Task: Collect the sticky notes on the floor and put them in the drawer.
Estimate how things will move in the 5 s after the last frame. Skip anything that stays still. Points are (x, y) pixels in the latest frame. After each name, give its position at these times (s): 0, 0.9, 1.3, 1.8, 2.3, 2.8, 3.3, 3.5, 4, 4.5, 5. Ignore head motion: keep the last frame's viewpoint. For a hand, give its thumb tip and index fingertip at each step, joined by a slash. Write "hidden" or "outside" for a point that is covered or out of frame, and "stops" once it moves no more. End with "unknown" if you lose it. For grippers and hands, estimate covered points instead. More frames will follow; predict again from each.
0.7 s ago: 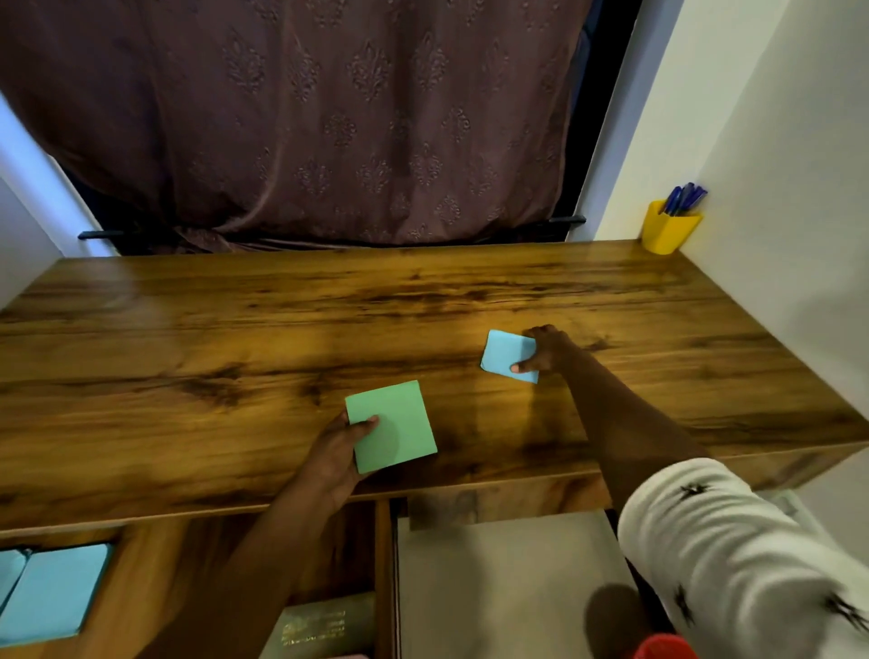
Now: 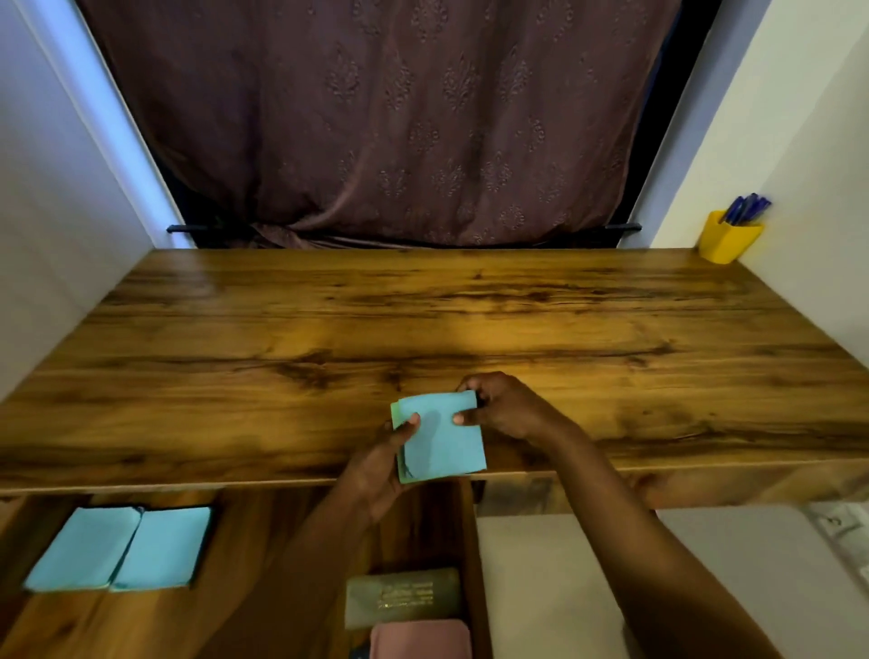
blue sticky note pad: (443, 435) (303, 399) (222, 417) outside outside outside outside outside outside outside outside
green sticky note pad: (398, 432) (323, 382) hidden hidden hidden hidden hidden hidden hidden hidden hidden
left hand: (420, 421)/(425, 417) (295, 406)/(294, 393) (211, 431)/(214, 414) outside outside outside stops
right hand: (452, 425)/(453, 410) (352, 401)/(357, 400) (285, 440)/(286, 440) (58, 651)/(64, 637) outside/(75, 654) (41, 655)/(70, 635) (174, 565)/(221, 550) (175, 564)/(215, 551) (40, 631)/(62, 596) (25, 651)/(34, 618) (138, 592)/(152, 530)

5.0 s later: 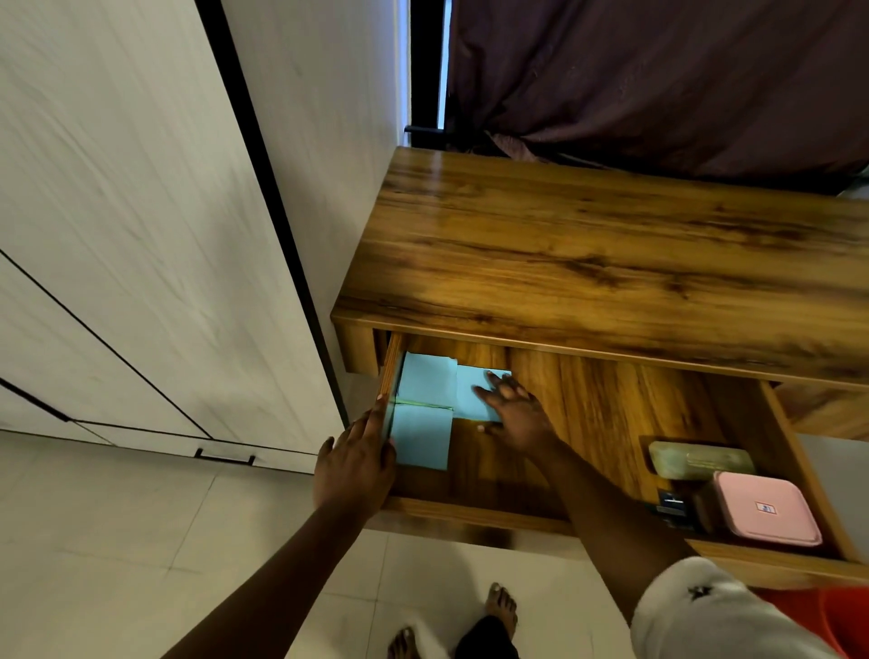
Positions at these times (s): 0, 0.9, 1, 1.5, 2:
wooden desk drawer: (591, 446) (591, 446) (591, 446) (574, 416) (557, 380)
left hand: (391, 436)/(377, 389) (415, 451)/(413, 411) (459, 502)/(456, 448) (483, 444)/(467, 378) (525, 369)/(536, 304)
right hand: (479, 425)/(477, 382) (506, 421)/(517, 383) (524, 474)/(535, 436) (538, 449)/(556, 410) (595, 379)/(597, 316)

